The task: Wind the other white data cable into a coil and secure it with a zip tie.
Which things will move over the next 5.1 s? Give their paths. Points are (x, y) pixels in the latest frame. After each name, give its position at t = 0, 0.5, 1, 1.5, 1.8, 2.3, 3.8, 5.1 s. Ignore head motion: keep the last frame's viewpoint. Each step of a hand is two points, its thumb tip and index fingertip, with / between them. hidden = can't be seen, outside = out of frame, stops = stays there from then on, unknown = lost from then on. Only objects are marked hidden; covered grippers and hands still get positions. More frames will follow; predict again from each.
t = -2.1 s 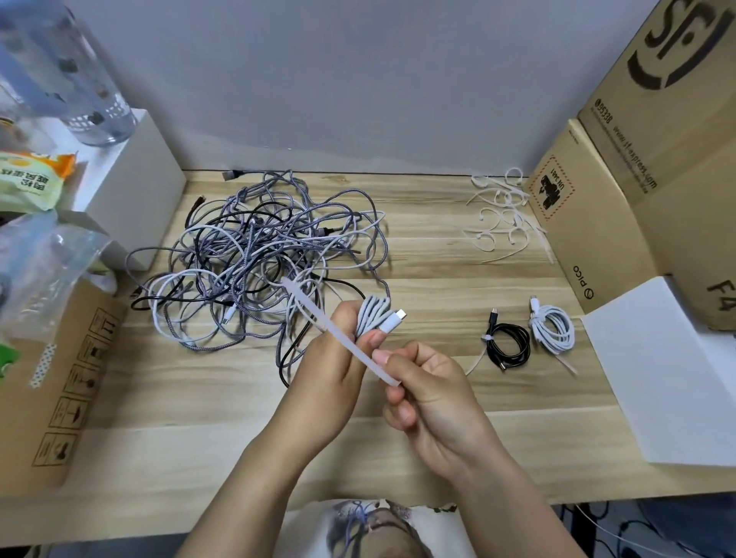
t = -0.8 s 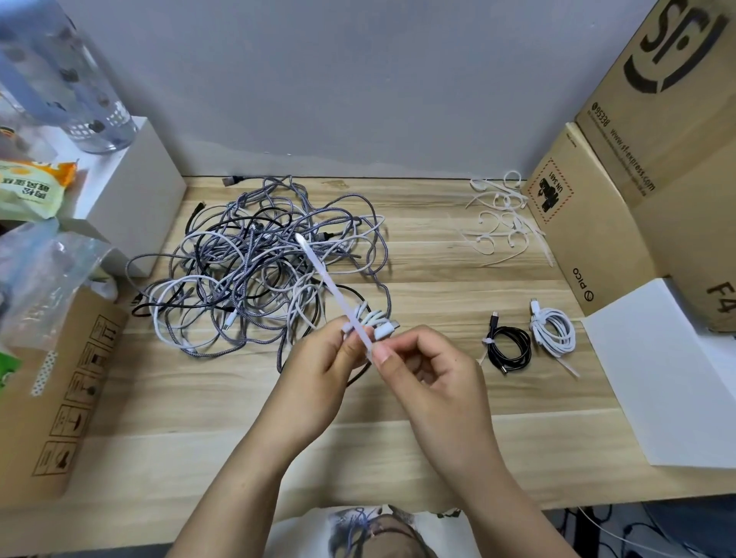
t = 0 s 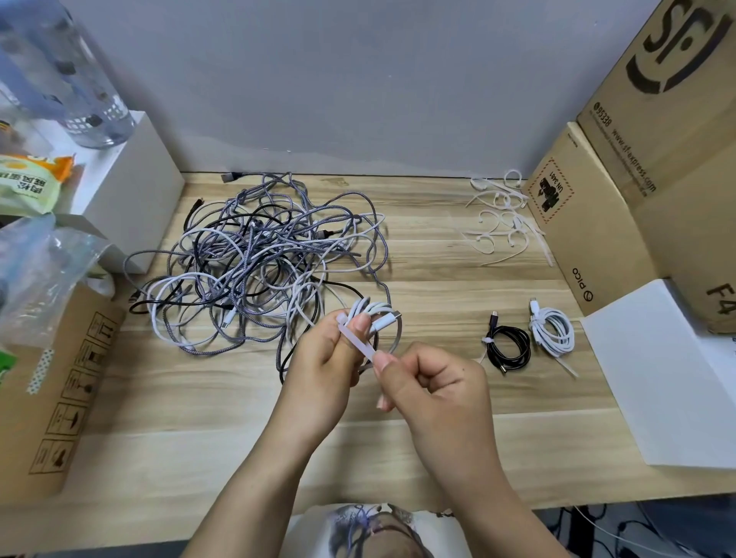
coiled white data cable: (368, 319) (369, 318) (368, 319) (375, 325) (374, 324) (361, 338) (397, 378) (354, 306)
white zip tie: (358, 343) (359, 337) (359, 340) (357, 339) (355, 341) (373, 383) (379, 394) (389, 342)
left hand: (376, 307)/(390, 335) (371, 313)/(398, 316) (372, 321)/(388, 351) (378, 327)/(383, 357) (387, 317)/(380, 357) (382, 356)/(377, 375) (382, 345)/(382, 387) (385, 331)/(374, 344)
right hand: (377, 359)/(390, 397) (368, 352)/(387, 395) (370, 357)/(377, 401) (361, 354)/(374, 396) (360, 357)/(374, 389) (357, 344)/(364, 372) (350, 306)/(348, 338) unknown

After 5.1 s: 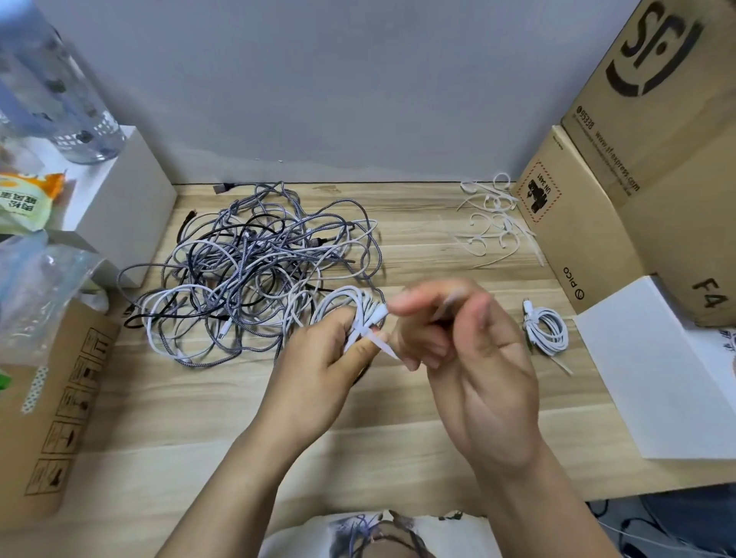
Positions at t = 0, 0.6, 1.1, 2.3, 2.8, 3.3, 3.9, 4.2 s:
coiled white data cable: (350, 313) (351, 324) (348, 331) (356, 353) (368, 360) (370, 357) (383, 357) (375, 361)
white zip tie: (385, 347) (397, 347) (387, 337) hidden (411, 362) (398, 380) (405, 369) hidden
left hand: (381, 337)/(371, 350) (388, 359)/(380, 380) (393, 360)/(368, 378) (409, 380)/(374, 401) (413, 390)/(371, 398) (421, 391)/(392, 397) (407, 399)/(427, 377) (396, 397)/(418, 401)

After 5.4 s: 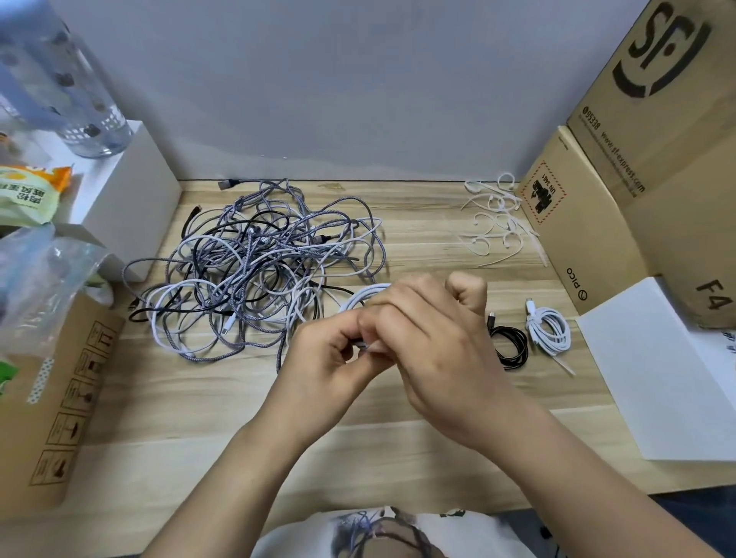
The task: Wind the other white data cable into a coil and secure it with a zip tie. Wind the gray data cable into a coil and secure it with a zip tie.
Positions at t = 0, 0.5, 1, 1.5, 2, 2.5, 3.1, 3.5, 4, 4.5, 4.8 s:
coiled white data cable: (365, 304) (375, 347) (384, 381) (413, 381) (399, 302) (410, 318) (407, 344) (415, 358) (473, 280) (487, 290) (494, 298)
white zip tie: hidden hidden hidden (397, 329) (433, 292) (446, 295) (433, 303) (443, 334) (459, 257) (470, 264) (478, 267)

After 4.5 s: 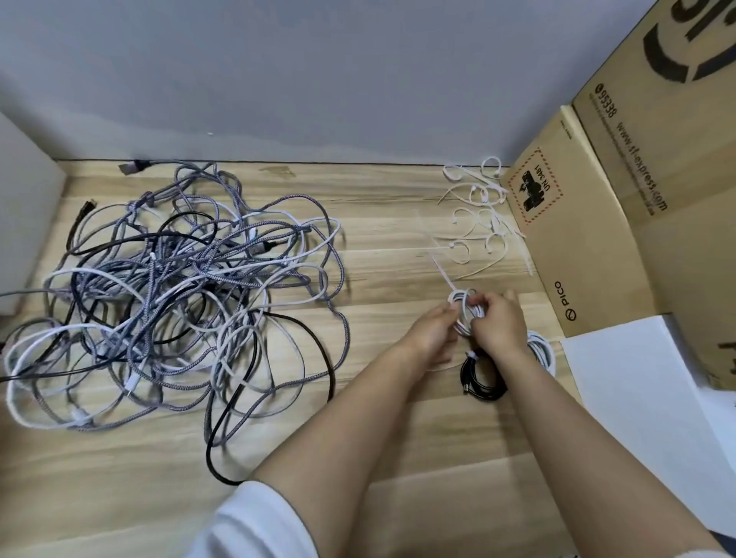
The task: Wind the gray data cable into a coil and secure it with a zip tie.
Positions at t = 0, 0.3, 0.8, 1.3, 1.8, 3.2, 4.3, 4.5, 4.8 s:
coiled white data cable: (466, 312) (473, 320) (480, 335) stops
light gray data cable: (239, 339) (239, 339) (239, 339) (243, 342) (295, 343) (289, 310) (370, 178) (362, 203) (388, 194)
left hand: (458, 306)/(465, 306) (459, 326)/(465, 322) (230, 357)/(200, 340) (216, 335)/(222, 360) (331, 434)/(334, 429) (191, 317)/(141, 312) (210, 350)/(218, 375) (208, 317)/(232, 330) (277, 388)/(281, 404)
right hand: (480, 318)/(469, 301) (497, 312)/(487, 300) (275, 391)/(259, 372) (248, 391)/(253, 383) (245, 375)/(261, 352) (308, 352)/(285, 363) (290, 73)/(224, 191) (298, 161)/(255, 234) (343, 146)/(306, 217)

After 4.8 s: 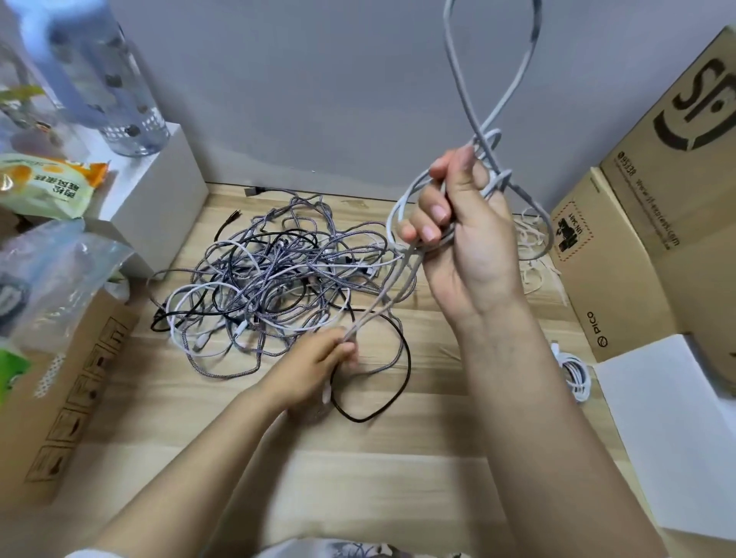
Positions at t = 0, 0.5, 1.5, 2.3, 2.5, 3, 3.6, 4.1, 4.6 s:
light gray data cable: (457, 201) (367, 266) (395, 304) (483, 370) (459, 373) (437, 373) (399, 399) (413, 381) (419, 409)
tangled pile of cables: (279, 282) (279, 282) (279, 282) (281, 287) (280, 285) (275, 263) (281, 282) stops
left hand: (353, 344)/(354, 358) (345, 271)/(341, 295) (367, 299)/(366, 325) (365, 433)/(387, 406) (342, 386)/(360, 367) (353, 320)/(354, 333) (371, 349)/(379, 362) (391, 327)/(320, 282) (418, 355)/(416, 370)
right hand: (452, 149)/(433, 178) (332, 279)/(335, 283) (369, 300)/(380, 311) (472, 358)/(469, 362) (448, 365)/(445, 369) (418, 371)/(419, 369) (391, 418)/(397, 398) (372, 396)/(357, 405) (393, 374)/(382, 392)

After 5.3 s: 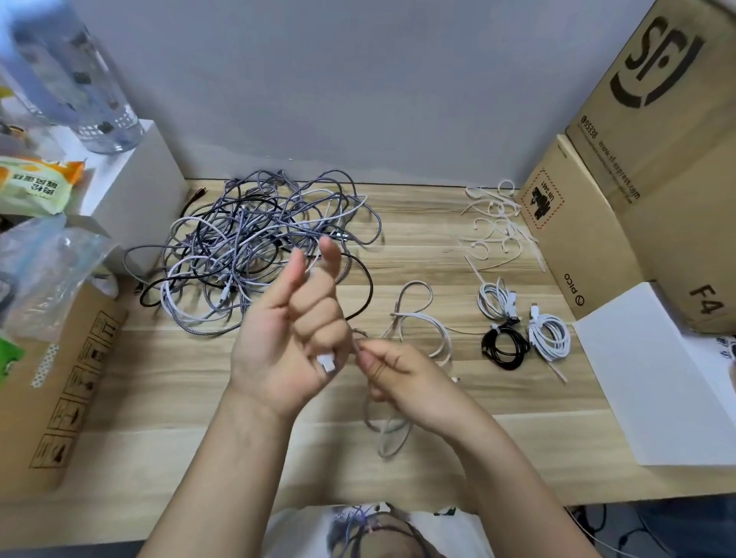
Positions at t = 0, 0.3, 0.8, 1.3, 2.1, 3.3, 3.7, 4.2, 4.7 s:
light gray data cable: (393, 349) (383, 354) (387, 369) (381, 335) (388, 359) (385, 371) (362, 358) (372, 358) (373, 352)
left hand: (332, 255)/(370, 257) (320, 271)/(335, 252) (374, 311)/(386, 374) (384, 293)/(417, 270) (387, 321)/(418, 372) (380, 311)/(417, 387) (361, 275)/(393, 254) (373, 312)/(369, 301) (376, 325)/(365, 366)
right hand: (348, 349)/(329, 366) (333, 370)/(340, 390) (367, 329)/(364, 341) (366, 332)/(358, 358) (383, 313)/(392, 324) (365, 332)/(389, 340) (351, 338)/(353, 369) (358, 369)/(385, 391) (378, 329)/(388, 346)

